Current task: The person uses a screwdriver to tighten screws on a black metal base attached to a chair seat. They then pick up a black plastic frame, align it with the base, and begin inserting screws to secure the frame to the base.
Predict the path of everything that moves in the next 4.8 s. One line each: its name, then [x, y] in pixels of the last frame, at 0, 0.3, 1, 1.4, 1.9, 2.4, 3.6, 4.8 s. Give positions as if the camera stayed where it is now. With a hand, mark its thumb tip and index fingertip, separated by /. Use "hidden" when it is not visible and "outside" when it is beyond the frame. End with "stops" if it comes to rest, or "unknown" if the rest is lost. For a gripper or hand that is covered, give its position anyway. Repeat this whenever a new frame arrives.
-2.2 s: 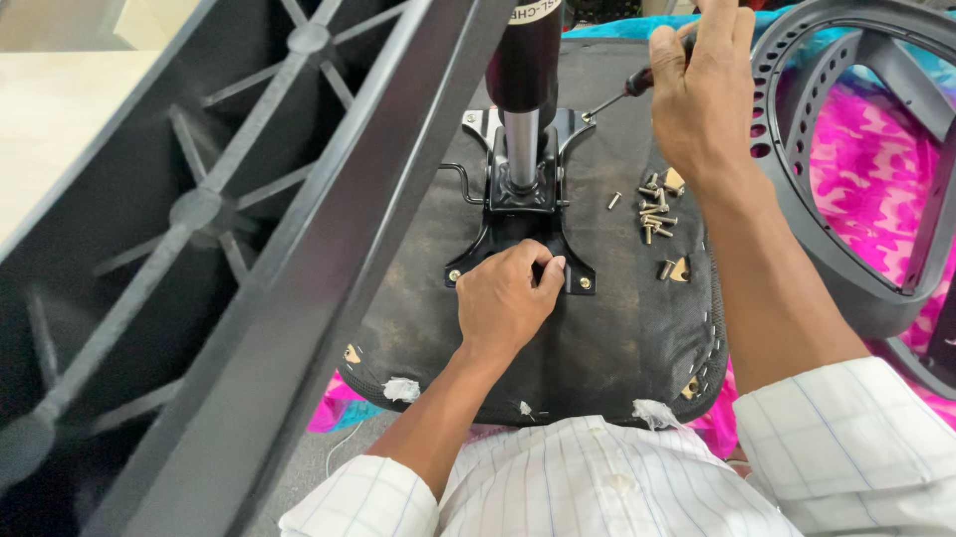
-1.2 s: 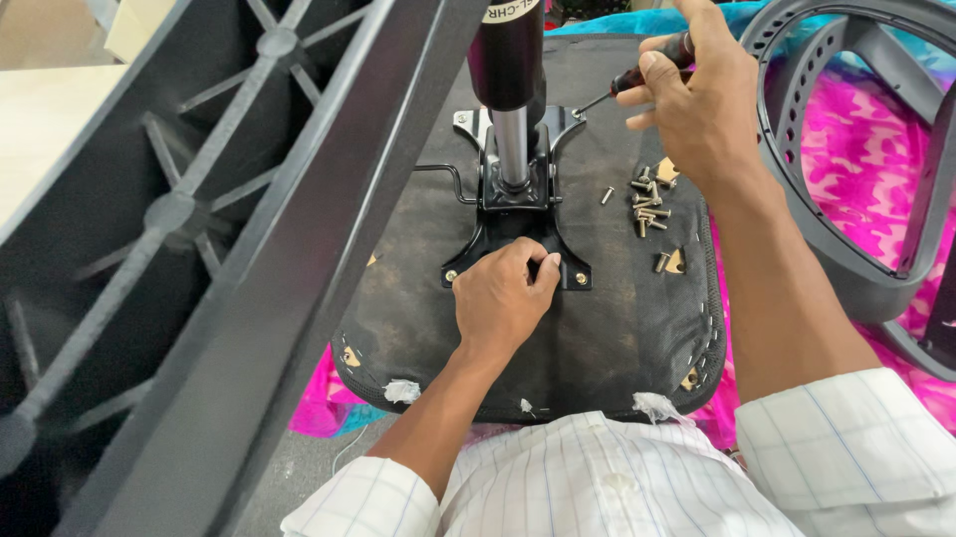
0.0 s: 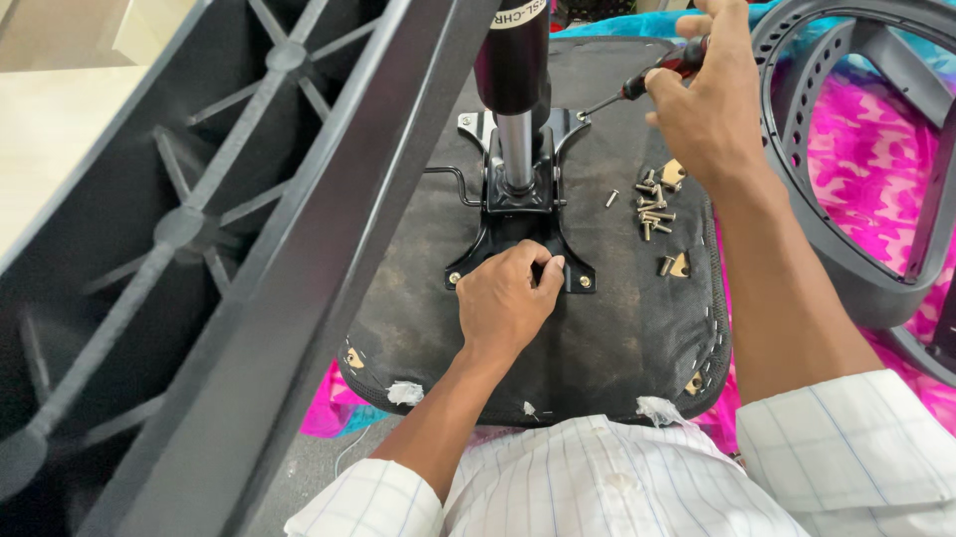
red and black screwdriver: [638, 85] [634, 90] [623, 91] [630, 82] [632, 76] [612, 76] [643, 78] [625, 78]
left hand: [560, 258]/[543, 269] [562, 260]/[544, 271] [578, 282]/[566, 270] [585, 287]/[573, 275] [587, 290]/[577, 279] [589, 292]/[581, 285] [585, 283]/[572, 282] [586, 281]/[574, 280]
right hand: [657, 80]/outside [640, 59]/[682, 41] [609, 57]/[660, 21] [647, 44]/[664, 0] [668, 42]/outside [622, 26]/[657, 3] [675, 36]/outside [644, 39]/[674, 9]

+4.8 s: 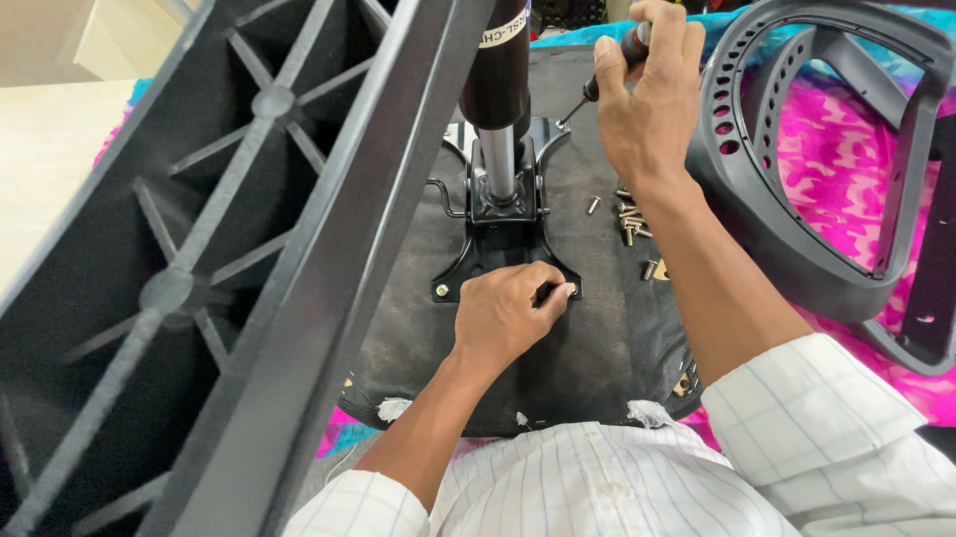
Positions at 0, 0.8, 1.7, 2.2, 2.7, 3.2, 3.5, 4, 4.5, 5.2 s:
red and black screwdriver: [595, 87] [596, 87] [600, 94] [614, 90] [658, 177] [632, 229] [630, 240] [639, 238] [631, 246] [645, 243]
left hand: [568, 287]/[557, 286] [569, 285]/[557, 282] [569, 288]/[556, 285] [569, 288]/[557, 288] [560, 289]/[553, 283] [578, 300]/[570, 284] [575, 299]/[574, 288] [578, 295]/[571, 280] [581, 287]/[568, 282] [669, 268]/[651, 221]
right hand: [610, 48]/[637, 19] [623, 57]/[635, 35] [595, 67]/[637, 29] [634, 77]/[682, 20] [670, 132]/[732, 87] [625, 208]/[680, 143] [624, 221]/[677, 162] [617, 242]/[694, 196] [652, 244]/[650, 186] [671, 249]/[660, 176]

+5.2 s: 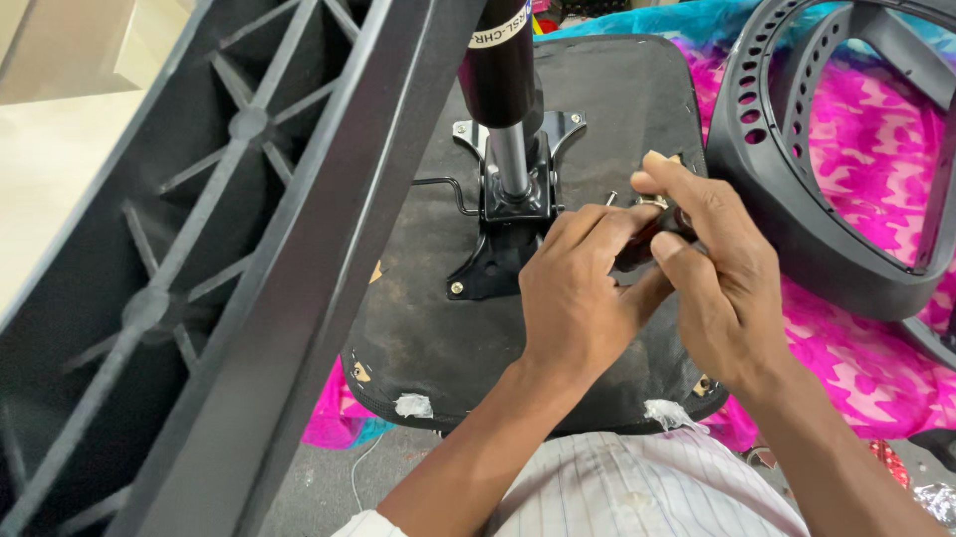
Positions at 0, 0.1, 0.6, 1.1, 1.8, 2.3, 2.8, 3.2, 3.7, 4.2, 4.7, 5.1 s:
red and black screwdriver: [645, 239] [649, 238] [639, 240] [641, 259] [629, 251] [619, 256] [630, 262] [620, 252] [633, 260] [638, 253] [620, 247] [628, 247]
left hand: [672, 264]/[652, 217] [671, 260]/[654, 212] [650, 265]/[630, 222] [642, 296]/[647, 236] [591, 292]/[577, 285] stops
right hand: [673, 245]/[659, 170] [677, 259]/[668, 161] [625, 249]/[657, 194] [637, 267]/[667, 194] [626, 260]/[655, 183] [658, 251]/[650, 184] [615, 252]/[646, 196] [625, 248]/[647, 187] [660, 260]/[651, 194] [595, 264]/[642, 201] [608, 256]/[635, 169] [621, 239]/[642, 175]

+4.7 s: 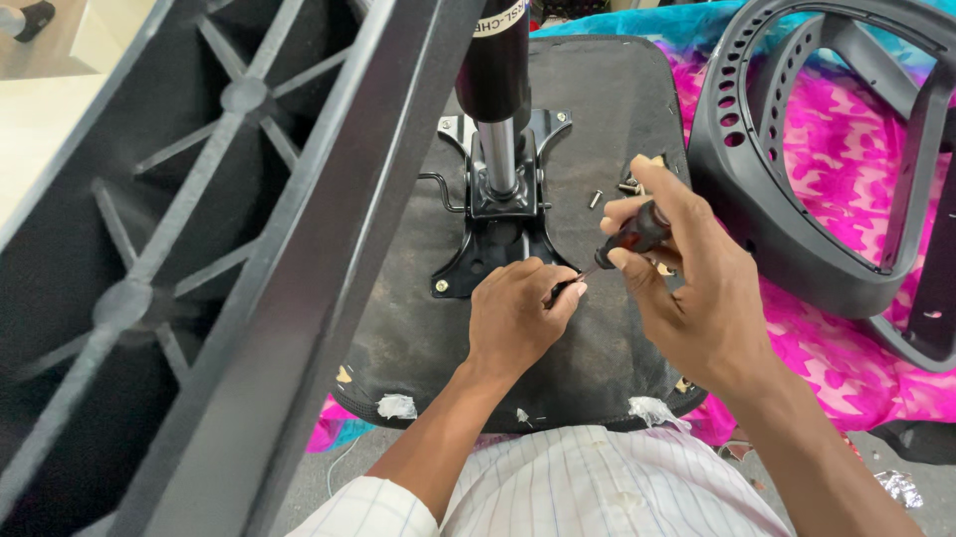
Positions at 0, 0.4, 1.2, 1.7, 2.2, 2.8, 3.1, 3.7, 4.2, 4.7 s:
left hand: [581, 287]/[573, 278] [582, 288]/[572, 279] [582, 289]/[572, 283] [577, 284]/[569, 283] [570, 290]/[558, 287] [572, 285]/[560, 291] [567, 284]/[552, 298] [561, 283]/[549, 293] [568, 286]/[553, 287] [569, 284]/[554, 285]
right hand: [610, 253]/[640, 166] [624, 235]/[647, 172] [637, 237]/[654, 156] [619, 241]/[637, 171] [603, 256]/[645, 178] [626, 265]/[656, 170] [620, 266]/[641, 180] [620, 270]/[624, 197] [609, 259]/[634, 187] [597, 259]/[635, 191]

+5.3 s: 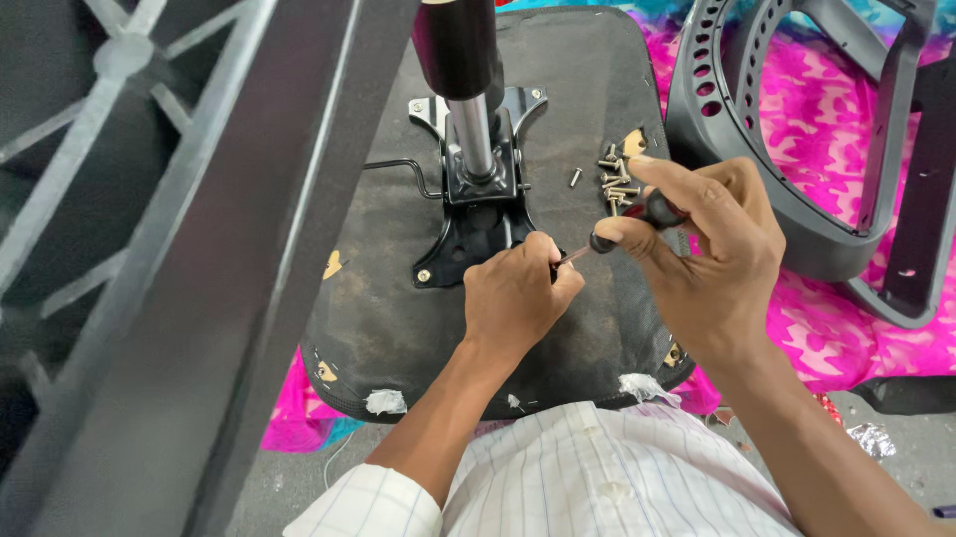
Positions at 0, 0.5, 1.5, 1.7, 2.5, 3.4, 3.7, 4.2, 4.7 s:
left hand: [565, 265]/[547, 265] [568, 266]/[549, 263] [571, 263]/[550, 261] [571, 264]/[550, 261] [566, 265]/[550, 266] [534, 249]/[528, 222] [509, 243]/[489, 210] [516, 246]/[512, 221] [516, 244]/[513, 224]
right hand: [608, 228]/[643, 154] [591, 235]/[627, 154] [635, 224]/[649, 137] [602, 224]/[632, 141] [589, 223]/[635, 146] [632, 208]/[665, 133] [612, 206]/[649, 134] [582, 237]/[620, 154] [573, 243]/[606, 159]

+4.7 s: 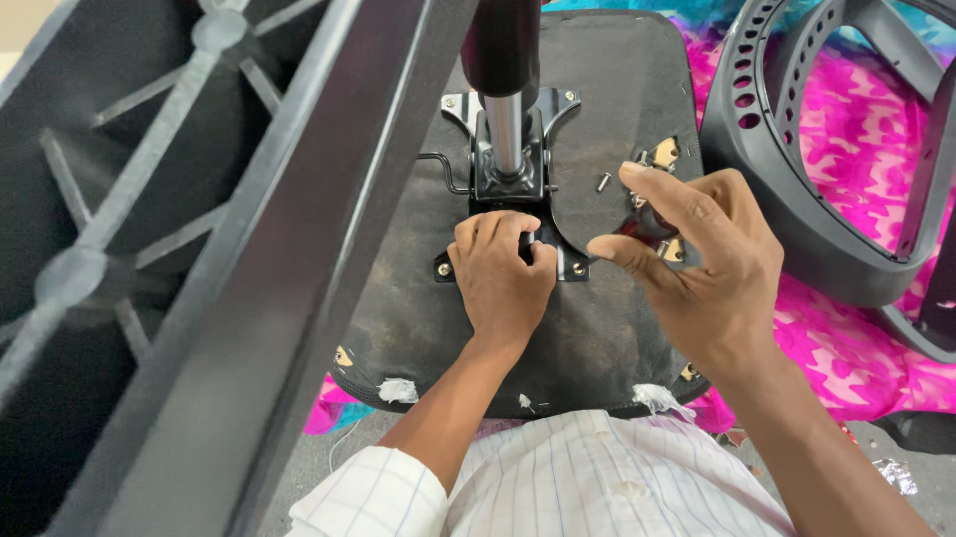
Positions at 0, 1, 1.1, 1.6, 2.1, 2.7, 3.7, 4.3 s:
red and black screwdriver: [639, 230] [626, 224] [629, 228] [635, 232] [612, 219] [577, 217] [457, 203] [444, 220]
black star-shaped chair base: [176, 265] [176, 265] [176, 265] [200, 262] [131, 136] [77, 110] hidden hidden
left hand: [534, 246]/[533, 226] [533, 234]/[535, 233] [533, 229]/[535, 230] [584, 51]/[520, 35] [373, 4]/[368, 98] [362, 26]/[352, 49] [255, 75]/[250, 68] [439, 265]/[445, 232]
right hand: [598, 246]/[637, 165] [607, 234]/[647, 150] [594, 233]/[626, 159] [628, 243]/[645, 164] [595, 234]/[607, 154] [567, 230]/[572, 144] [445, 213]/[513, 140] [429, 234]/[458, 175]

